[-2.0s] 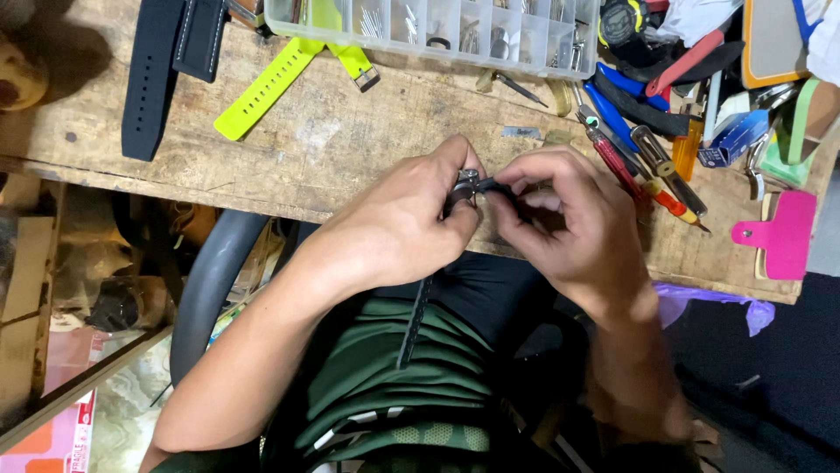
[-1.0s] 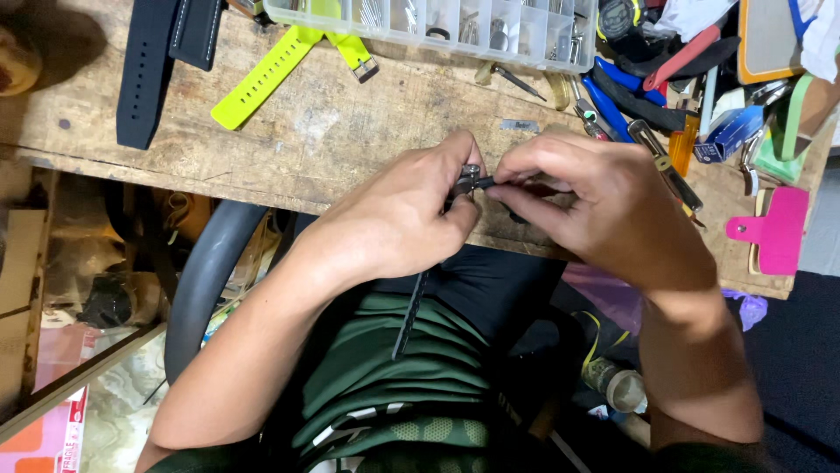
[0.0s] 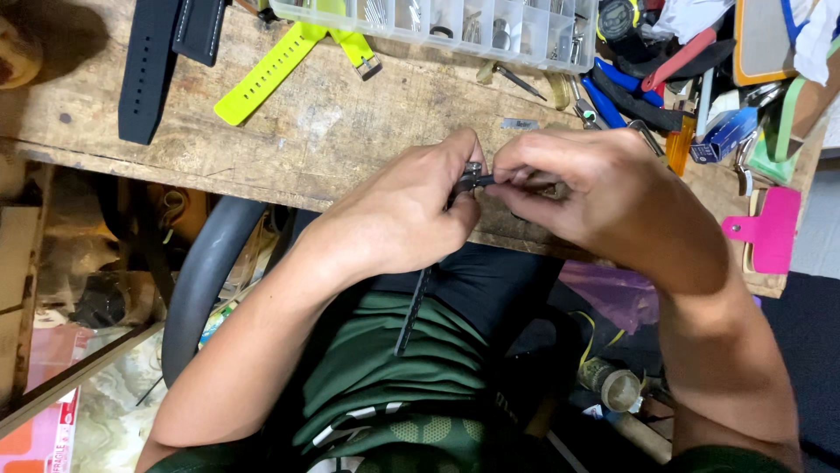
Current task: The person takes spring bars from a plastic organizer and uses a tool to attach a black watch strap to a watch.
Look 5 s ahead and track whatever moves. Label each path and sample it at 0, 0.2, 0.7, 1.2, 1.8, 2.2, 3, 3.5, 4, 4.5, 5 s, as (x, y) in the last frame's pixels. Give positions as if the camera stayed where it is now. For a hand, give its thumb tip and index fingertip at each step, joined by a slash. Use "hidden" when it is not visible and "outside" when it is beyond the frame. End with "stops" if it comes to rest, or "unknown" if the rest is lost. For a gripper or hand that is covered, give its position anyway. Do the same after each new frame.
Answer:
black buckle strap half: (491, 181) (493, 180) (528, 193) (524, 196) (526, 183) (525, 182) (516, 168) (520, 173) (528, 181) (534, 191) (532, 192)
left hand: (467, 204)/(460, 193) (464, 206)/(464, 191) (489, 177)/(486, 166) (486, 176)/(486, 176) (483, 176)/(482, 176) (484, 174)/(482, 176) (463, 195)/(479, 169) (464, 199)/(473, 177) (465, 194)/(473, 169) (469, 188)/(464, 168) (470, 184)/(464, 165)
right hand: (499, 194)/(503, 189) (500, 188)/(496, 180) (512, 176)/(518, 163) (513, 177)/(519, 167) (516, 165)/(506, 151) (515, 168)/(505, 151) (504, 178)/(497, 161) (495, 178)/(488, 160) (489, 187)/(493, 162) (490, 184)/(483, 169) (489, 178)/(496, 181)

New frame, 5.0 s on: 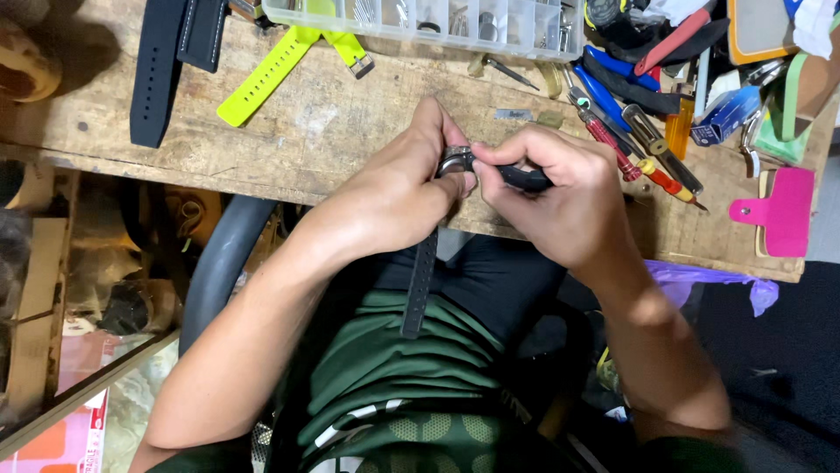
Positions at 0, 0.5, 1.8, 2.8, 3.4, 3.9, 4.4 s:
metal watch with long black strap: (454, 163) (457, 161) (398, 157) (407, 148) stops
black buckle strap half: (521, 177) (522, 177) (462, 140) (469, 137) stops
thin spring bar tool: (512, 72) (512, 72) (523, 70) (514, 161) (447, 150) (446, 155) (441, 153)
left hand: (463, 173)/(456, 155) (468, 170)/(458, 157) (424, 146)/(428, 143) (427, 144)/(437, 135) (421, 146)/(432, 137) stops
right hand: (478, 166)/(486, 168) (482, 168)/(482, 158) (528, 77)/(539, 60) (511, 168)/(512, 145) (453, 153)/(450, 144) (450, 152)/(449, 145) (455, 151)/(448, 155)

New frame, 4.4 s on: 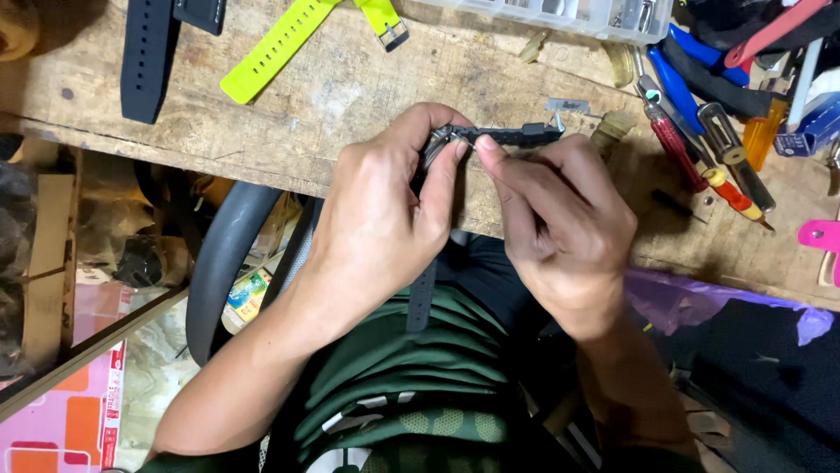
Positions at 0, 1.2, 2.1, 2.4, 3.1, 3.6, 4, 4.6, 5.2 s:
black buckle strap half: (513, 134) (473, 147) (505, 145) (505, 131) (501, 132) (504, 141) (496, 139) (462, 139) (495, 144)
thin spring bar tool: (479, 152) (477, 157) (467, 160) (466, 152) (461, 147) (459, 153) (457, 149) (460, 150) (450, 151)
left hand: (458, 144)/(469, 136) (462, 155)/(465, 154) (457, 146)/(453, 147) (455, 142)/(448, 140) (447, 144)/(448, 133) (457, 147)/(449, 138) (468, 157)/(450, 138) (464, 185)/(460, 126) (465, 159)/(447, 137)
right hand: (497, 154)/(488, 158) (509, 164)/(505, 178) (487, 149)/(488, 160) (487, 140)/(487, 165) (481, 135)/(487, 168) (489, 151)/(482, 168) (502, 157)/(484, 154) (524, 141)/(523, 163) (480, 148)/(479, 168)

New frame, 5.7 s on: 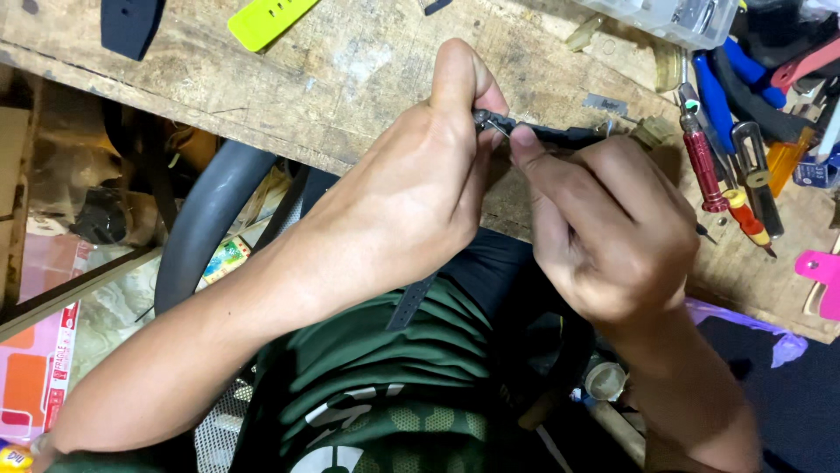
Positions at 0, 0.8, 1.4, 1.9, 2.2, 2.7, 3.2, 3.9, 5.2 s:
metal watch with long black strap: (482, 121) (484, 126) (496, 135) (505, 145) (502, 135) stops
black buckle strap half: (551, 135) (547, 137) (514, 137) (561, 169) (565, 164) (563, 158) stops
thin spring bar tool: (508, 135) (510, 140) (516, 144) (521, 156) (524, 152) (518, 149) (518, 149) (521, 148) (523, 157)
left hand: (500, 145)/(493, 121) (502, 146)/(493, 125) (513, 154)/(504, 141) (489, 154)/(515, 144) (496, 149)/(515, 135) (506, 143)/(513, 134) (501, 143)/(516, 135) stops
right hand: (532, 146)/(521, 154) (541, 150)/(529, 157) (542, 154)/(541, 157) (538, 156)/(537, 192) (536, 160)/(537, 179) (532, 154)/(528, 171) (532, 153)/(528, 174) (535, 158)/(535, 181) (533, 160)/(536, 184)

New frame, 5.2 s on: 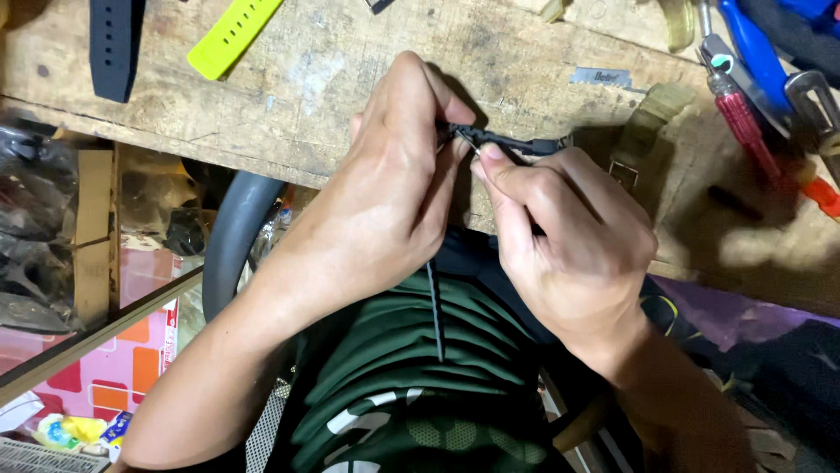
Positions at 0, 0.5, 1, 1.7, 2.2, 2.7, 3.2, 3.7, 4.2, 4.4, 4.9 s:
black buckle strap half: (516, 143) (498, 134) (467, 131) (465, 133) (507, 137) (482, 127) (531, 119) (532, 125) (533, 120) (531, 120) (516, 113)
thin spring bar tool: (478, 150) (472, 139) (478, 137) (494, 142) (528, 147) (495, 132) (503, 151) (508, 156) (494, 143) (494, 142) (484, 130)
left hand: (454, 140)/(458, 132) (460, 136)/(454, 127) (435, 148)/(458, 129) (442, 145)/(457, 133) (476, 139)/(479, 70) (482, 150)/(459, 119) (476, 124)/(464, 109) (476, 126)/(462, 107) stops
right hand: (491, 152)/(495, 178) (483, 149)/(507, 185) (520, 146)/(511, 163) (490, 132)/(511, 146) (512, 142)/(534, 135) (489, 126)/(511, 140) (512, 147)/(515, 148) (487, 144)/(507, 144) (473, 135)/(493, 137) (471, 137)/(491, 141) (486, 116)/(499, 145)

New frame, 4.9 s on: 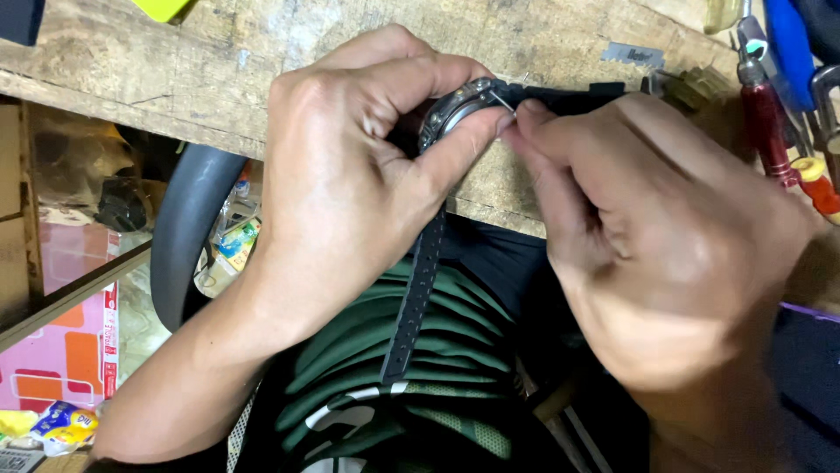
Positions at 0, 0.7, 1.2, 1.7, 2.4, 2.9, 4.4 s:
metal watch with long black strap: (455, 110) (448, 106) (454, 102) (455, 100) (455, 100) (460, 105) (549, 203)
black buckle strap half: (564, 99) (523, 82) (576, 84) (572, 83) (574, 83) (571, 98) (617, 141)
thin spring bar tool: (517, 114) (495, 93) (553, 123) (540, 107) (523, 102) (543, 120) (620, 181)
left hand: (511, 107)/(486, 85) (513, 99)/(483, 91) (515, 99)/(490, 90) (515, 103)/(491, 86) (517, 96)/(491, 91) (512, 106)/(490, 93) (551, 227)/(565, 113)
right hand: (519, 98)/(534, 134) (556, 119)/(575, 134) (557, 115)/(551, 110) (564, 97)/(560, 107) (538, 85)/(549, 105) (562, 125)/(564, 127) (591, 168)/(606, 153)

